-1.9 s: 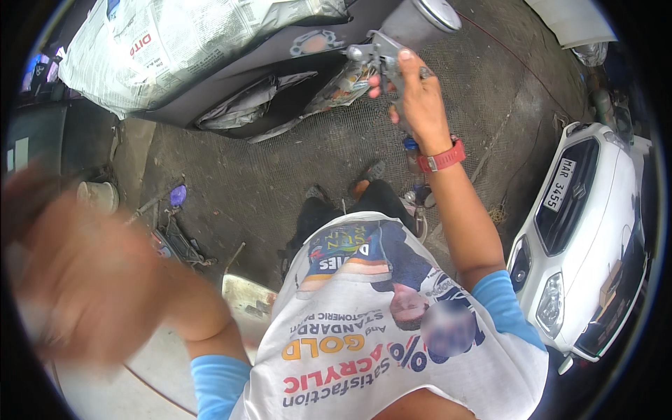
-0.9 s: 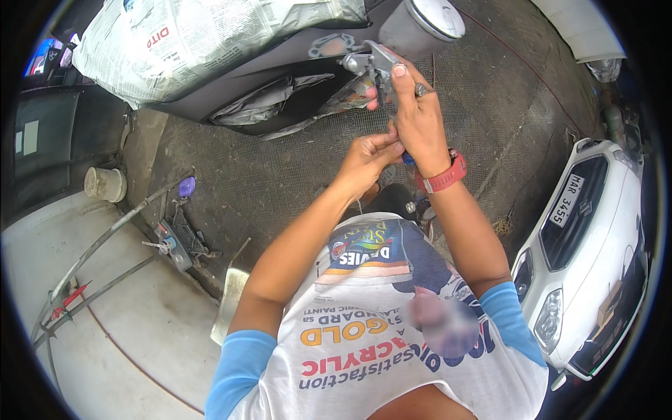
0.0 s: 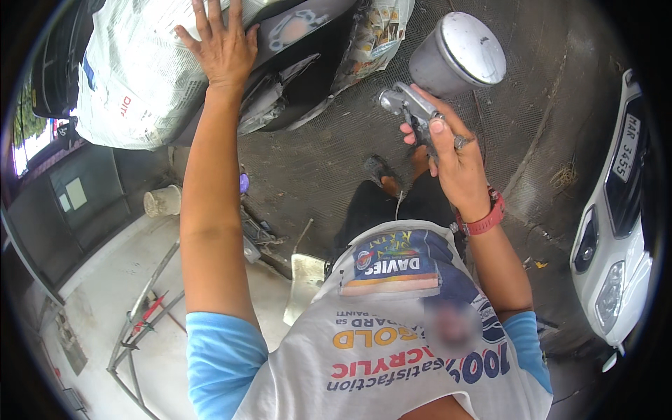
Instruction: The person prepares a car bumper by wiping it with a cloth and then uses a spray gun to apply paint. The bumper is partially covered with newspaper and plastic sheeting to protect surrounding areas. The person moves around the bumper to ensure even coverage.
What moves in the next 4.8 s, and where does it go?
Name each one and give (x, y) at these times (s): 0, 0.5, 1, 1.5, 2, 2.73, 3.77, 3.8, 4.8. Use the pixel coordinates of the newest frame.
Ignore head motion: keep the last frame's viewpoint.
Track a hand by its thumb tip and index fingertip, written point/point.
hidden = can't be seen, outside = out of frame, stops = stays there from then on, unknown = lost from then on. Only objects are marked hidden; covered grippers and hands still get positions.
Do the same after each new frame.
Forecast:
metal spray gun with paint cup: (430, 84) (428, 104) (430, 95) (374, 34) (408, 10) (323, 48) (425, 31) (430, 26) outside
left hand: (261, 26)/outside (258, 28)/outside (251, 47)/(236, 6) (350, 214)/(346, 194) (433, 126)/(451, 118) (389, 145)/(403, 131) (328, 202)/(322, 198) stops
right hand: (433, 116)/(413, 94) (427, 136)/(411, 114) (429, 126)/(414, 100) (376, 60)/(357, 46) (413, 25)/(396, 16) (326, 68)/(313, 55) (435, 56)/(412, 41) (438, 49)/(416, 35) (419, 12)/(394, 1)

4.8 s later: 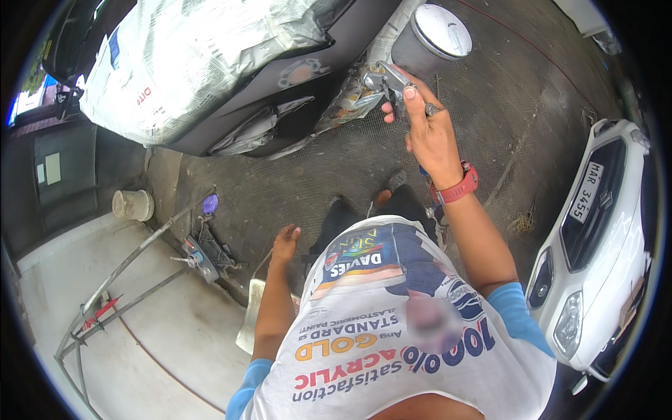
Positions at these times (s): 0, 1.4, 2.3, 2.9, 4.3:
metal spray gun with paint cup: (408, 65) (393, 93) (390, 82) (297, 106) (253, 261)
left hand: (299, 229)/(292, 226) (299, 230)/(293, 227) (305, 231)/(298, 227) (282, 234)/(282, 230) (213, 170)/(217, 151)
right hand: (405, 86)/(390, 72) (392, 116)/(381, 101) (396, 102)/(381, 86) (293, 131)/(298, 109) (245, 275)/(254, 253)

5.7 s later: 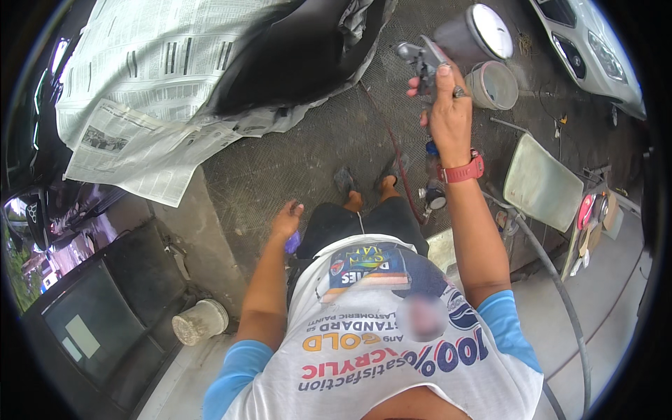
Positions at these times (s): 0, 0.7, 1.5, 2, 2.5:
metal spray gun with paint cup: (443, 52) (417, 16) (271, 110) (397, 86) (290, 123)
left hand: (300, 206)/(292, 202) (299, 223)/(291, 219) (306, 227)/(299, 224) (307, 224)/(300, 221) (317, 225)/(309, 222)
right hand: (439, 65)/(425, 50) (426, 26)/(405, 28) (274, 136)/(266, 118) (384, 109)/(382, 86) (288, 150)/(283, 130)

